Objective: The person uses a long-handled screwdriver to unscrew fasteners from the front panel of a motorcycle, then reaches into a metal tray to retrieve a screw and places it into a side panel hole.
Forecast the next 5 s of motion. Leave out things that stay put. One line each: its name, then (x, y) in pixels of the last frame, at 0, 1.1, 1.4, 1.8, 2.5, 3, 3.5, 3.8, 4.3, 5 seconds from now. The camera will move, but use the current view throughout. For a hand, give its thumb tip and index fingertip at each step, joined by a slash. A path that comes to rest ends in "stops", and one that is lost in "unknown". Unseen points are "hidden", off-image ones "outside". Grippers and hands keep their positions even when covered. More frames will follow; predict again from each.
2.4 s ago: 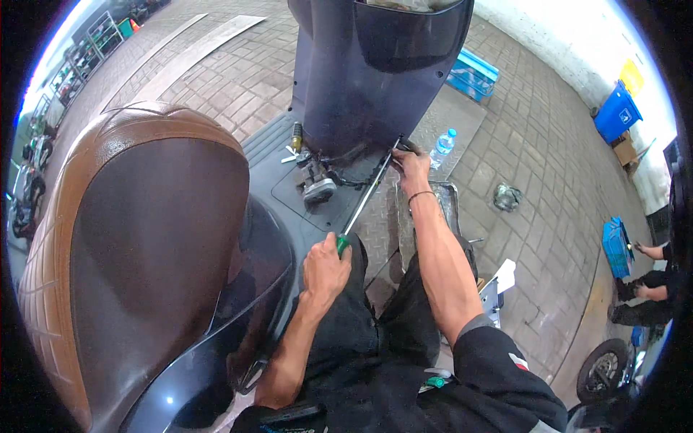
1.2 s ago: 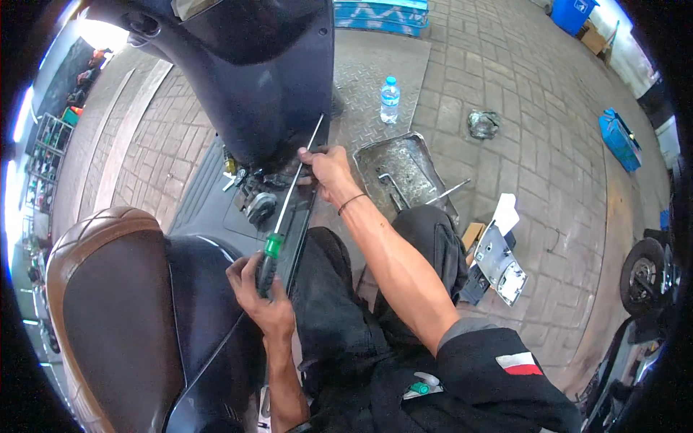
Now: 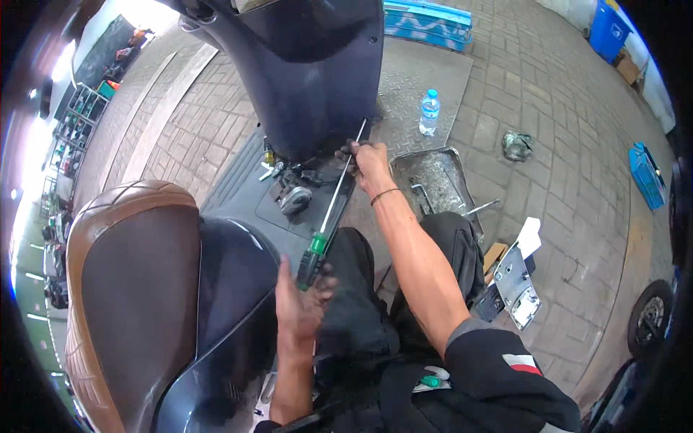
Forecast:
long screwdriver with green and black handle: (330, 208) (330, 198) (332, 200) (326, 201) (326, 200) (343, 210) (330, 193) (343, 210) (347, 211) (297, 117)
left hand: (304, 257)/(305, 248) (311, 252)/(300, 233) (315, 251)/(310, 240) (313, 248)/(307, 239) (295, 242)/(296, 236) (309, 245)/(330, 252) (316, 245)/(297, 229) (333, 251)/(330, 247) (334, 248)/(339, 254) (297, 159)/(262, 117)
right hand: (354, 142)/(346, 142) (362, 135)/(354, 132) (362, 136)/(354, 132) (363, 136)/(355, 132) (367, 131)/(360, 128) (369, 132)/(364, 131) (369, 130)/(363, 126) (368, 133)/(361, 129) (371, 130)/(363, 127) (314, 136)/(278, 67)

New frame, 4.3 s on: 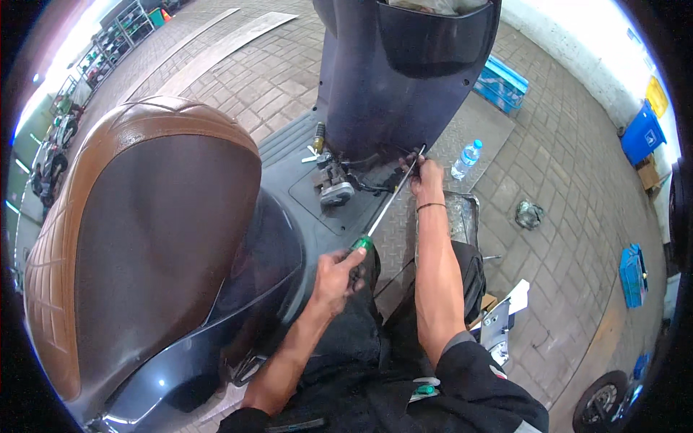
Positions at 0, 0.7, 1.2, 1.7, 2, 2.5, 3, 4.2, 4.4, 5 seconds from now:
long screwdriver with green and black handle: (379, 221) (428, 123) (478, 120) (476, 124) (478, 126) (476, 124) (474, 124) (444, 112) (443, 108) (432, 102)
left hand: (365, 250)/(364, 258) (417, 158)/(396, 107) (391, 207)/(393, 177) (388, 207)/(395, 175) (388, 207)/(395, 175) (389, 207)/(396, 176) (389, 207)/(396, 176) (391, 205)/(396, 176) (403, 199)/(402, 173) (401, 184)/(398, 166)
right hand: (420, 156)/(414, 150) (420, 144)/(432, 75) (484, 100)/(529, 78) (484, 104)/(522, 85) (485, 106)/(522, 89) (482, 105)/(520, 87) (480, 104)/(518, 86) (444, 66)/(453, 45) (449, 65)/(456, 46) (448, 71)/(453, 47)

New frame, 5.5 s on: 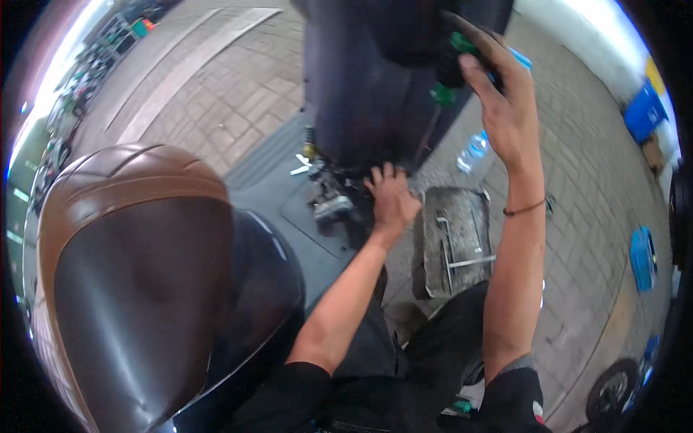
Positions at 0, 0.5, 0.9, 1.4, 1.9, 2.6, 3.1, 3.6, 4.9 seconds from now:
long screwdriver with green and black handle: (441, 101) (447, 108) (453, 112) (447, 111) (433, 93) (438, 79) (441, 70) (548, 163) (577, 228)
left hand: (407, 193)/(397, 171) (404, 194)/(394, 170) (404, 194)/(393, 170) (405, 195)/(393, 171) (408, 193)/(392, 167) (420, 196)/(411, 167) (412, 190)/(393, 165) (416, 192)/(401, 170) (417, 174)/(416, 163)
right hand: (448, 56)/(459, 21) (460, 50)/(465, 24) (446, 51)/(458, 25) (447, 57)/(464, 26) (433, 61)/(453, 26) (484, 68)/(484, 52) (419, 49)/(418, 42) (601, 121)/(594, 123) (602, 175)/(600, 179)

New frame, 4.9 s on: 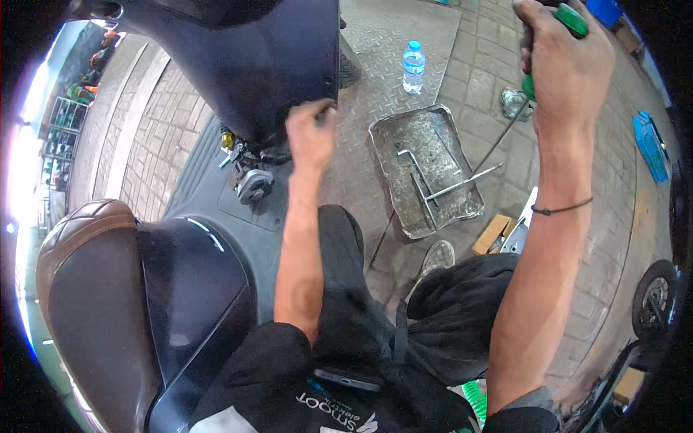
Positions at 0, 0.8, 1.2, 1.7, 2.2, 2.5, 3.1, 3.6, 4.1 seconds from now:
long screwdriver with green and black handle: (528, 95) (504, 94) (476, 79) (468, 42) (458, 7) outside (507, 101) (506, 85) (495, 88)
left hand: (336, 115)/(332, 104) (327, 119)/(325, 112) (316, 116)/(321, 104) (312, 109)/(304, 100) (319, 108)/(305, 108) (320, 118)/(315, 112) (338, 119)/(325, 114) (341, 122)/(334, 115) (329, 121)/(311, 117)
right hand: (528, 2)/(525, 8) outside/(493, 3) outside (449, 21)/outside (459, 25)/outside (461, 20)/outside (496, 23)/(501, 22) (491, 24)/(504, 25) (469, 46)/(473, 48)

